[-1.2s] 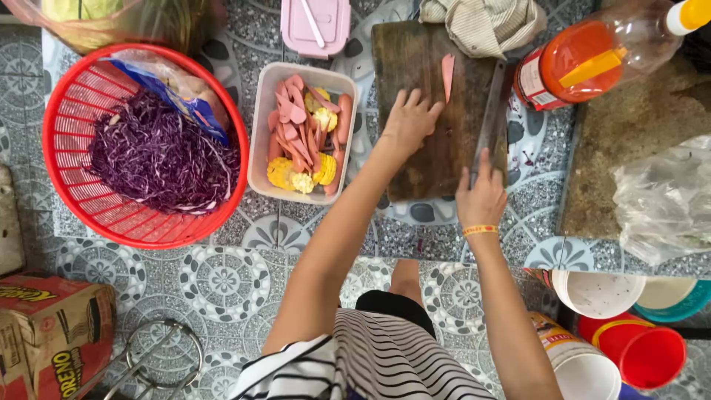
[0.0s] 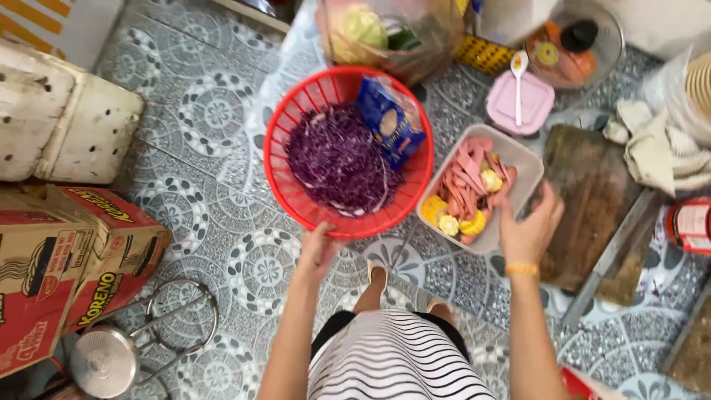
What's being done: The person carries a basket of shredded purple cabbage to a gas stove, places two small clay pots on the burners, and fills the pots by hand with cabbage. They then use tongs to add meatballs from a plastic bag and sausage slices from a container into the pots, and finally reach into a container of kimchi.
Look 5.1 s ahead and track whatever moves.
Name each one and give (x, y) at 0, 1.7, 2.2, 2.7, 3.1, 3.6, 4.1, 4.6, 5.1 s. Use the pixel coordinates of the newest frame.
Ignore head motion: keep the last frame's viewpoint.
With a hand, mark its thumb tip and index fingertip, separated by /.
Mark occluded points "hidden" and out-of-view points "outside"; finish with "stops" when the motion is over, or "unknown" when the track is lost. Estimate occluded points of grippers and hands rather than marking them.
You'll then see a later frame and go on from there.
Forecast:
red plastic basket of shredded cabbage: (348, 153) hidden outside outside outside outside outside outside outside
clear tub of sausage slices and corn: (480, 189) outside outside outside outside outside outside stops
blue plastic bag of meatballs: (391, 119) hidden outside outside outside outside outside outside outside
right hand: (496, 199)/(535, 184) outside outside outside outside outside outside outside outside

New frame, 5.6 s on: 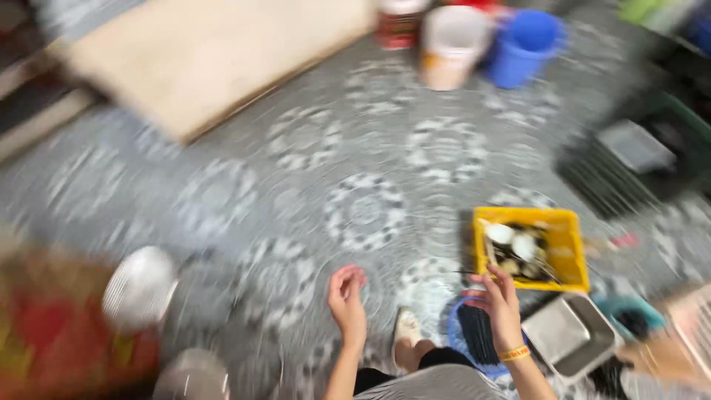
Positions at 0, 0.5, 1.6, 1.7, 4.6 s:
empty clear plastic container: (635, 146) (635, 146) (635, 146) (456, 266) hidden
left hand: (356, 278)/(353, 269) (449, 228)/(444, 219) (467, 188)/(469, 193) (451, 223)/(450, 229) outside
right hand: (489, 279)/(488, 267) outside (495, 231)/(489, 230) (471, 267)/(462, 266) outside

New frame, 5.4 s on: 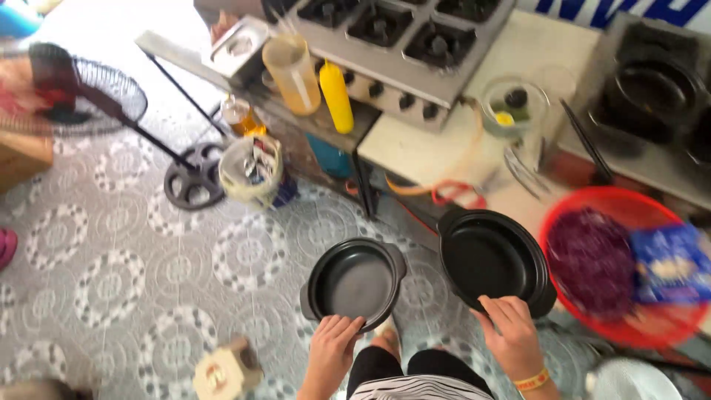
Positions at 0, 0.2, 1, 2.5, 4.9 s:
small black clay pot: (354, 284) (344, 158) (354, 10) (363, 2) outside
larger black clay pot: (494, 264) (449, 142) outside outside outside
left hand: (355, 335)/(360, 316) (338, 225)/(347, 207) (336, 55)/(348, 46) (344, 43)/(356, 41) (347, 111)/(324, 106)
right hand: (475, 313)/(481, 298) (453, 235)/(456, 217) (411, 91)/(414, 80) (414, 73)/(415, 61) unknown

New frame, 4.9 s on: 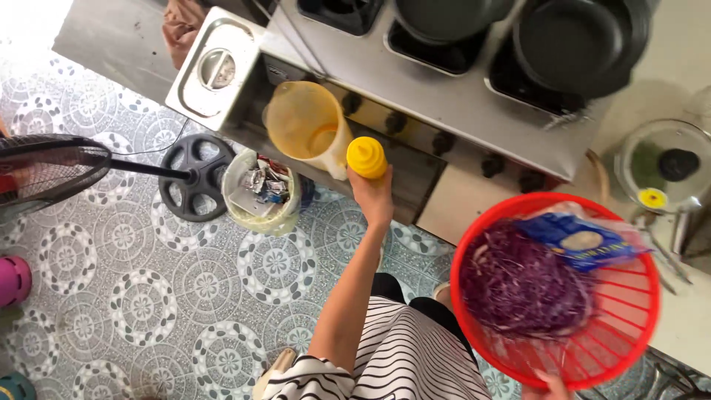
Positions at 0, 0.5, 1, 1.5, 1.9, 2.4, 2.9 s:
red plastic basket of shredded cabbage: hidden (484, 264) (473, 236) (483, 238) (483, 234) (483, 235) (478, 239)
blue plastic bag of meatballs: hidden (511, 218) (493, 191) (501, 195) (500, 192) (503, 195) (496, 198)
yellow squeeze bottle: (368, 159) (359, 144) (347, 132) stops
left hand: (389, 165)/(354, 157) (381, 159)/(354, 144) (401, 227)/(392, 210) (399, 228)/(398, 210) (399, 228)/(398, 210) (399, 230)/(400, 211) (395, 232)/(397, 211)

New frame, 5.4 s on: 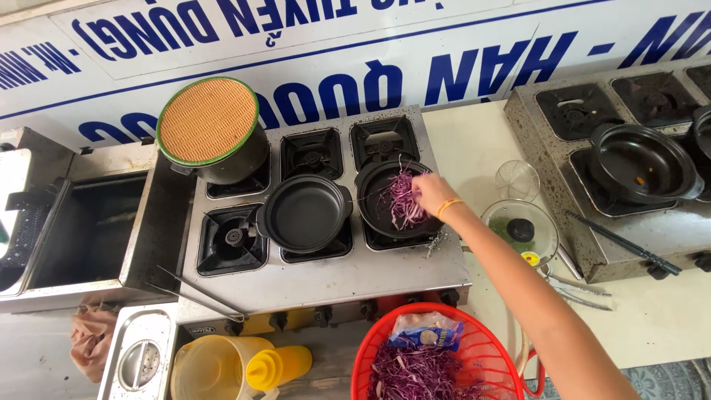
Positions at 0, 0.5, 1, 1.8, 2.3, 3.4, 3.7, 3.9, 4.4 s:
red plastic basket of shredded cabbage: hidden hidden hidden (501, 391) (491, 391) (475, 391) (471, 370) (468, 341) (458, 337)
blue plastic bag of meatballs: hidden hidden hidden (483, 328) (475, 324) (460, 325) (459, 313) (457, 292) (446, 290)
handful of shredded purple cabbage: (404, 198) (416, 190) (429, 190) (466, 193) (464, 190) (430, 185) (422, 200) stops
right hand: (417, 199)/(415, 192) (425, 160)/(424, 157) (428, 144)/(429, 138) (453, 198)/(452, 176) (494, 159)/(488, 152) (452, 193)/(453, 179) (472, 192)/(480, 188) (486, 282)/(484, 267) (457, 354)/(462, 337)

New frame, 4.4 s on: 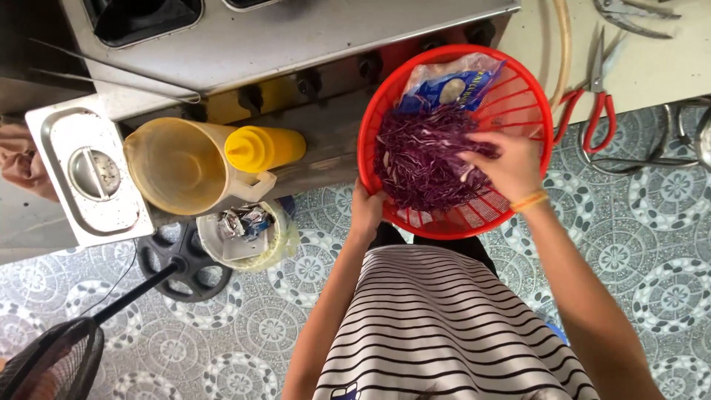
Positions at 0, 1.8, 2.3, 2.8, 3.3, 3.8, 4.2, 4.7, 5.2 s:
red plastic basket of shredded cabbage: (455, 142) hidden (473, 155) (461, 151) (481, 132) stops
blue plastic bag of meatballs: (450, 84) hidden (472, 103) (440, 96) (475, 129) (475, 68) outside outside outside
right hand: (462, 157)/(470, 138) outside (472, 18)/(492, 12) (482, 96)/(476, 91) (504, 128)/(530, 61) (503, 75)/(495, 49) outside outside outside

